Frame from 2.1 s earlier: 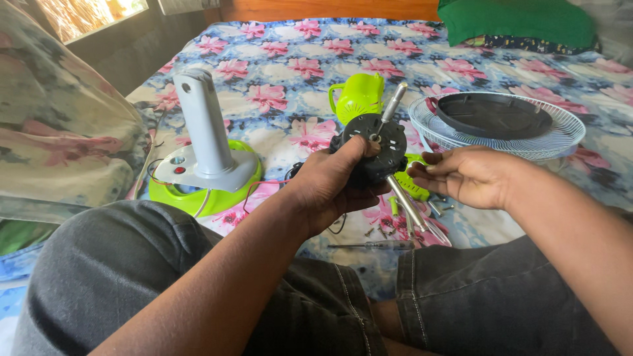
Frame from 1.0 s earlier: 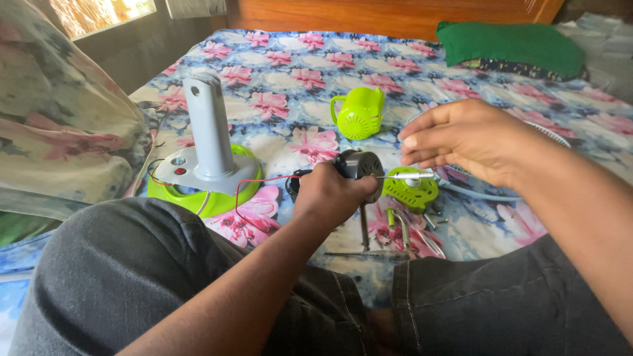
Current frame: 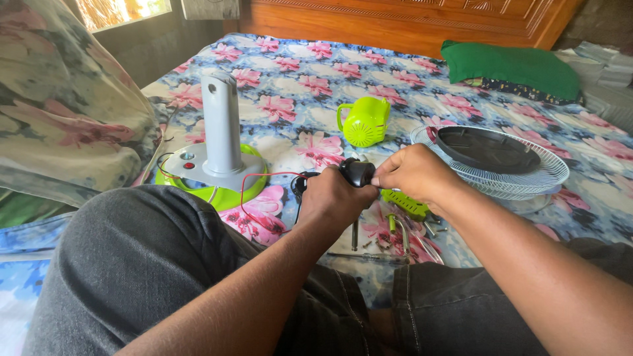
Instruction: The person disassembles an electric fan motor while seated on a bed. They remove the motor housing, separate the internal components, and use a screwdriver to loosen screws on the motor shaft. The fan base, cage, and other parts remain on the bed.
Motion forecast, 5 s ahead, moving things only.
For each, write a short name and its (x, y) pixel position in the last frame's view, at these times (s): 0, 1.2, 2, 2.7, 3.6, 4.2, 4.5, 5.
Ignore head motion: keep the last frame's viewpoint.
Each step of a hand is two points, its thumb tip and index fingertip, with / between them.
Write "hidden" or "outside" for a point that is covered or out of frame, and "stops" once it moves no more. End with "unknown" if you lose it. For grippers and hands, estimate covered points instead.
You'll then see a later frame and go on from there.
black fan motor with metal shaft: (356, 175) (355, 173) (357, 171) (356, 171) (332, 151) (346, 159) stops
clear-handled screwdriver: (370, 257) (370, 257) (370, 257) (370, 257) (396, 210) (425, 159) (421, 160) (421, 163)
left hand: (374, 193)/(347, 195) (375, 191)/(342, 191) (376, 190)/(343, 189) (373, 189)/(347, 190) (348, 158)/(320, 165) (360, 172)/(341, 169) stops
right hand: (376, 183)/(378, 181) (377, 179)/(378, 178) (377, 178)/(378, 177) (383, 169)/(383, 176) (430, 212)/(430, 214) (435, 167)/(425, 155) (433, 169)/(425, 157) (432, 172)/(422, 159)

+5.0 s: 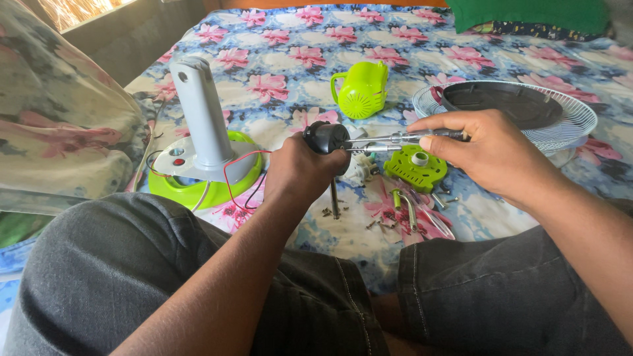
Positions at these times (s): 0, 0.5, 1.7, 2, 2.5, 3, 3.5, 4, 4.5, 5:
clear-handled screwdriver: (405, 136) (405, 137) (408, 137) (408, 140) (407, 139) (406, 138) (407, 141) (405, 148) (406, 153) (408, 157)
right hand: (422, 145)/(410, 132) (421, 147)/(412, 133) (422, 138)/(420, 147) (421, 139)/(419, 149) (420, 140)/(418, 145) (420, 145)/(417, 138) (420, 142)/(424, 139) (416, 151)/(419, 157) (416, 152)/(416, 156) (417, 156)/(418, 164)

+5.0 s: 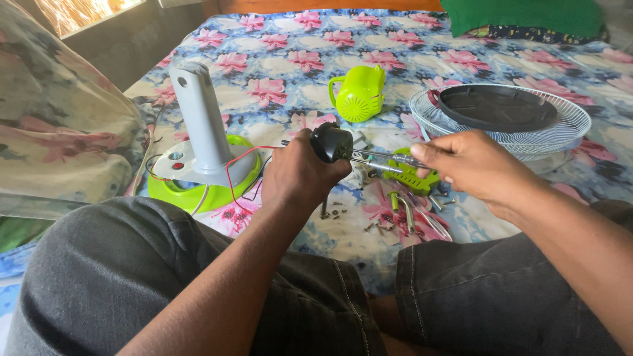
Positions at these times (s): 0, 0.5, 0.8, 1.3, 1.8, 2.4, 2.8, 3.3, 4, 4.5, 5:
black fan motor with metal shaft: (331, 144) (334, 145) (332, 144) (336, 143) (335, 144) (339, 142) (338, 139) (342, 141) (317, 106) (322, 92) (326, 98)
clear-handled screwdriver: (405, 159) (408, 159) (405, 160) (407, 165) (404, 164) (404, 164) (405, 156) (410, 178) (385, 206) (400, 178) (416, 156)
left hand: (345, 167)/(315, 149) (348, 167)/(313, 146) (347, 165)/(311, 143) (347, 168)/(313, 139) (347, 167)/(314, 135) (347, 168)/(317, 137) (352, 165)/(326, 139) (349, 167)/(322, 136) (297, 96)/(331, 104) (293, 77)/(347, 85) (300, 84)/(338, 95)
right hand: (415, 158)/(416, 165) (419, 153)/(414, 162) (409, 158)/(411, 171) (405, 163)/(408, 169) (409, 154)/(409, 166) (404, 168)/(404, 171) (403, 164)/(409, 160) (410, 161)/(414, 178) (380, 222)/(385, 214) (387, 190)/(391, 192) (400, 162)/(405, 162)

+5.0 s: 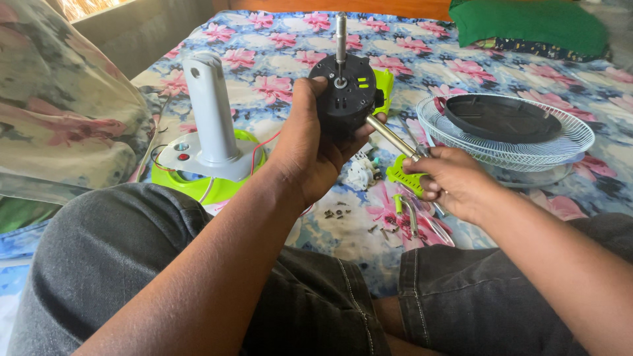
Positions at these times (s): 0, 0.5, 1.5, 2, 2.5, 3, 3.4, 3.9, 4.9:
black fan motor with metal shaft: (343, 96) (350, 118) (368, 138) (365, 140) (369, 141) (368, 140) (368, 139) (366, 140) (325, 123)
clear-handled screwdriver: (425, 158) (442, 106) (413, 115) (418, 115) (413, 118) (410, 125) (406, 124) (400, 130) (419, 132)
left hand: (319, 80)/(355, 94) (343, 103)/(355, 107) (370, 123)/(363, 130) (364, 123)/(371, 132) (371, 124)/(374, 133) (378, 127)/(354, 136) (378, 126)/(354, 137) (379, 128)/(354, 138) (330, 111)/(314, 119)
right hand: (410, 164)/(414, 165) (423, 125)/(426, 122) (398, 132)/(398, 141) (403, 130)/(400, 136) (397, 136)/(398, 142) (393, 140)/(393, 145) (395, 143)/(391, 143) (393, 143)/(397, 151) (428, 146)/(415, 129)

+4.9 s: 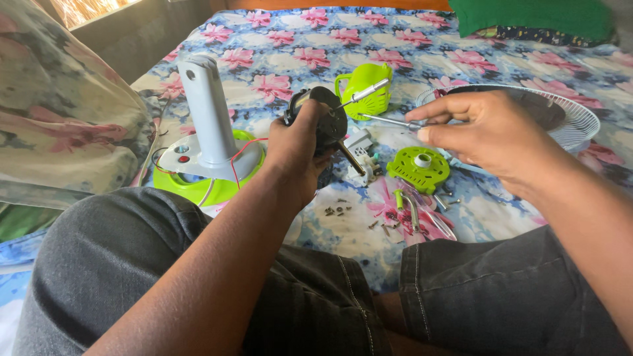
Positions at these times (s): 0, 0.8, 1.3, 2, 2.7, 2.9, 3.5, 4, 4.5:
clear-handled screwdriver: (413, 125) (407, 134) (406, 136) (406, 134) (408, 137) (406, 135) (398, 142) (402, 131) (401, 135)
left hand: (322, 106)/(308, 115) (336, 112)/(309, 109) (338, 114)/(306, 100) (334, 110)/(307, 106) (338, 117)/(311, 104) (336, 116)/(308, 104) (329, 115)/(301, 100) (321, 108)/(305, 110) (326, 110)/(306, 110)
right hand: (423, 139)/(409, 122) (412, 148)/(396, 128) (412, 144)/(412, 140) (414, 149)/(409, 134) (412, 151)/(412, 133) (416, 143)/(415, 133) (408, 147)/(404, 142) (413, 145)/(405, 128) (407, 148)/(397, 130)

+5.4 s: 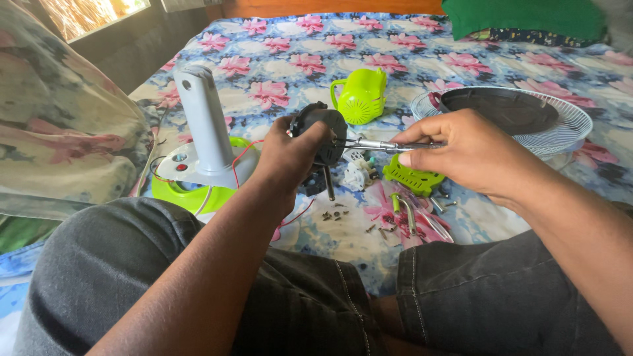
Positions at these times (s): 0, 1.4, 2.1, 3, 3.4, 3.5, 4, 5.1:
black fan motor with metal shaft: (319, 133) (316, 136) (314, 134) (297, 117) (322, 105) (336, 116) (322, 122) (346, 136)
clear-handled screwdriver: (396, 146) (391, 163) (384, 163) (386, 209) (356, 245) stops
left hand: (325, 130)/(307, 121) (322, 133)/(307, 121) (322, 136)/(303, 113) (281, 103)/(305, 108) (275, 85)/(348, 99) (290, 89)/(360, 111) (316, 103)/(378, 104) (337, 147)/(368, 151)
right hand: (400, 159)/(394, 145) (384, 180)/(383, 167) (376, 177)/(381, 180) (378, 224)/(381, 217) (377, 176)/(371, 164) (387, 157)/(375, 136) (390, 154)/(374, 137) (377, 143)/(375, 145)

